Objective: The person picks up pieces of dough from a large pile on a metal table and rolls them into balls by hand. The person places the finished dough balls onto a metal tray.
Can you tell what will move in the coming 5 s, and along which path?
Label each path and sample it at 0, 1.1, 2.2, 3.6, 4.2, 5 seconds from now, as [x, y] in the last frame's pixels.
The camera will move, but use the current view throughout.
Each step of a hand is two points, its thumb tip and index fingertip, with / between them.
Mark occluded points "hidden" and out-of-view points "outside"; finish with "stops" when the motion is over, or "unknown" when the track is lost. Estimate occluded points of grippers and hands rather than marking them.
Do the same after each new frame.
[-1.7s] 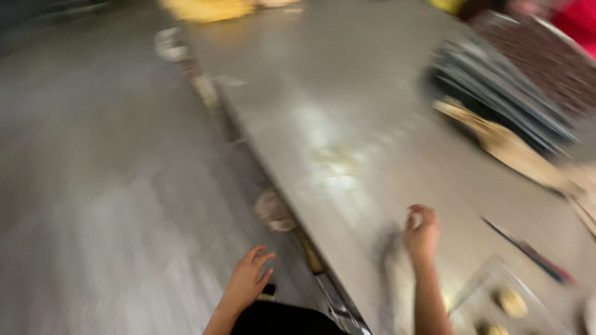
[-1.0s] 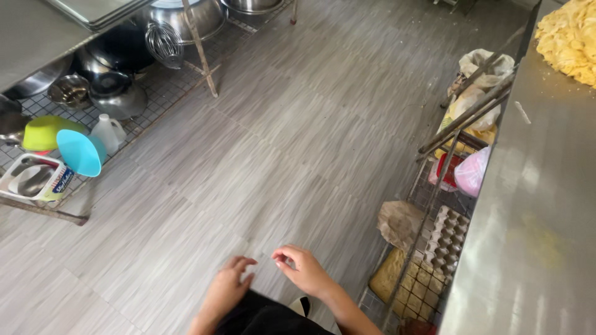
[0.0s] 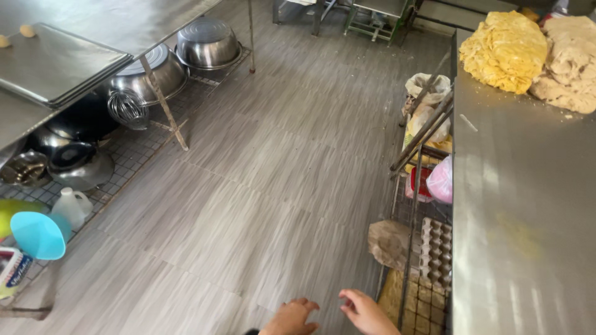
small dough ball: hidden hidden hidden outside outside [133, 43]
small dough ball: hidden hidden hidden outside outside [170, 20]
left hand: [313, 328]/[315, 309] [349, 153]/[351, 143] [208, 101]/[200, 98] [215, 0]/outside outside [134, 38]/[132, 40]
right hand: [342, 309]/[341, 297] [369, 180]/[367, 168] [230, 36]/[227, 32] [216, 2]/outside outside [169, 21]/[164, 16]

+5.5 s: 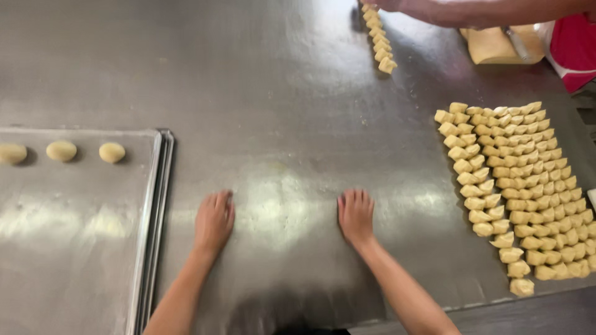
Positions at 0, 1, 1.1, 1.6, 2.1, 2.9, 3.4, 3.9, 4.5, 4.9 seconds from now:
small dough ball: hidden hidden hidden hidden hidden hidden hidden [252, 248] [232, 253] [234, 246]
left hand: [234, 206]/[231, 197] [281, 188]/[284, 182] [259, 179]/[255, 178] [276, 179]/[277, 173] [284, 202]/[289, 189] [241, 192]/[240, 183] [280, 215]/[277, 209] [263, 245]/[253, 235] [242, 244]/[229, 234] [248, 206]/[241, 202]
right hand: [340, 200]/[345, 196] [317, 184]/[318, 176] [331, 179]/[334, 173] [320, 177]/[320, 171] [304, 184]/[303, 179] [311, 176]/[312, 171] [296, 202]/[295, 198] [311, 223]/[309, 219] [326, 215]/[327, 209] [316, 184]/[314, 179]

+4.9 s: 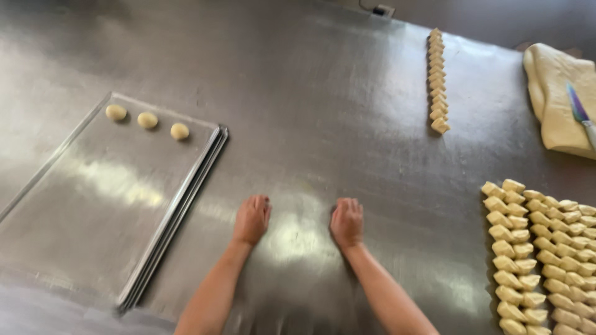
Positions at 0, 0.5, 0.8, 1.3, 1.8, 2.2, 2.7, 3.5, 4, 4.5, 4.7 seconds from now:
small dough ball: [245, 234] [250, 226] [127, 163] [110, 138] [108, 131] stops
small dough ball: [349, 243] [361, 236] [190, 176] [118, 137] [130, 138] stops
small dough ball: hidden hidden hidden hidden hidden [503, 301] [501, 272] hidden hidden hidden hidden
small dough ball: hidden hidden hidden hidden hidden [507, 318] outside hidden hidden hidden hidden
left hand: [271, 206]/[266, 199] [253, 230]/[256, 214] [144, 175]/[128, 147] [127, 151]/[112, 120] [194, 164]/[177, 132] [428, 305]/[451, 294] [485, 308]/[502, 295] [315, 209]/[314, 198] [313, 228]/[320, 219] [296, 240]/[301, 231] [311, 208]/[318, 200]
right hand: [339, 207]/[338, 201] [358, 236]/[360, 223] [203, 192]/[211, 167] [136, 157]/[139, 134] [268, 238]/[282, 222] [474, 322]/[502, 325] outside [332, 203]/[336, 201] [332, 227]/[333, 223] [335, 243]/[336, 235] [346, 206]/[346, 200]

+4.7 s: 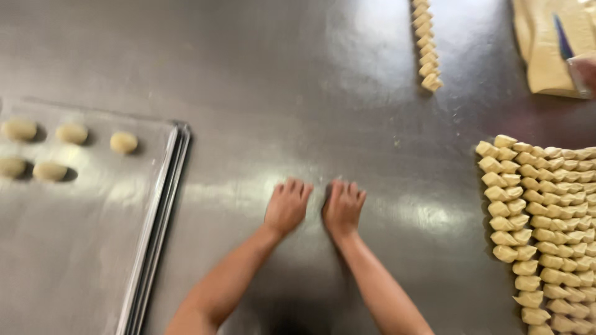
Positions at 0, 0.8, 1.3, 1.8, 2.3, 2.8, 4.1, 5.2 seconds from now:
small dough ball: hidden hidden hidden hidden [240, 238] hidden hidden [214, 209]
left hand: [299, 199]/[305, 189] [264, 181]/[260, 180] [286, 203]/[290, 196] [283, 245]/[282, 239] [247, 235]/[241, 224] [262, 203]/[260, 197] [250, 188]/[249, 184] [227, 218]/[226, 201]
right hand: [336, 191]/[334, 184] [334, 194]/[337, 187] [310, 196]/[311, 194] [307, 233]/[307, 230] [327, 232]/[327, 224] [326, 196]/[329, 194] [315, 183]/[315, 180] [312, 195]/[313, 183]

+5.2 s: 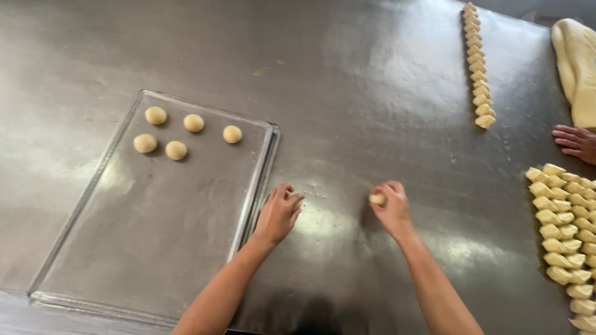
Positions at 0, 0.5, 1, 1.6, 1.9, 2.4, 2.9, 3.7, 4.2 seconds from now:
small dough ball: [296, 200] [176, 210] [134, 189] [133, 177] [120, 178] stops
small dough ball: [377, 198] [222, 162] stops
small dough piece: hidden hidden hidden hidden hidden outside [554, 239] [493, 268] hidden
small dough piece: hidden hidden hidden hidden hidden outside [547, 259] [530, 296] hidden
left hand: [300, 211]/[302, 196] [184, 215]/[149, 188] [142, 190]/[104, 166] [145, 179]/[108, 157] [184, 173]/[149, 150] [464, 298]/[484, 288] [525, 250]/[542, 241] [473, 260]/[468, 247] [360, 231]/[358, 225]
right hand: [372, 201]/[375, 190] [222, 175]/[222, 150] [181, 164]/[174, 150] [227, 248]/[222, 233] [303, 252]/[303, 241] [502, 309]/[513, 303] [517, 254]/[542, 254] [489, 291]/[492, 280] [373, 218]/[386, 200]

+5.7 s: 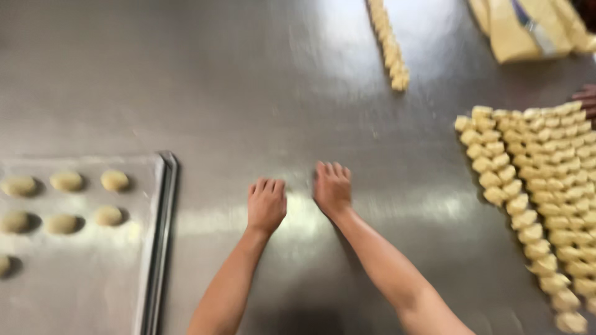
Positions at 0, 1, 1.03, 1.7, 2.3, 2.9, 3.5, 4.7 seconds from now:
left hand: [281, 198]/[280, 193] [275, 258]/[274, 250] [279, 254]/[277, 247] [283, 254]/[285, 245] [272, 259]/[275, 250] [272, 225]/[269, 218] [264, 203]/[262, 200] [285, 224]/[288, 214]
right hand: [318, 177]/[318, 171] [316, 241]/[314, 235] [314, 237]/[312, 232] [309, 241]/[309, 235] [318, 242]/[316, 235] [323, 217]/[324, 208] [323, 199]/[324, 191] [300, 208]/[301, 206]

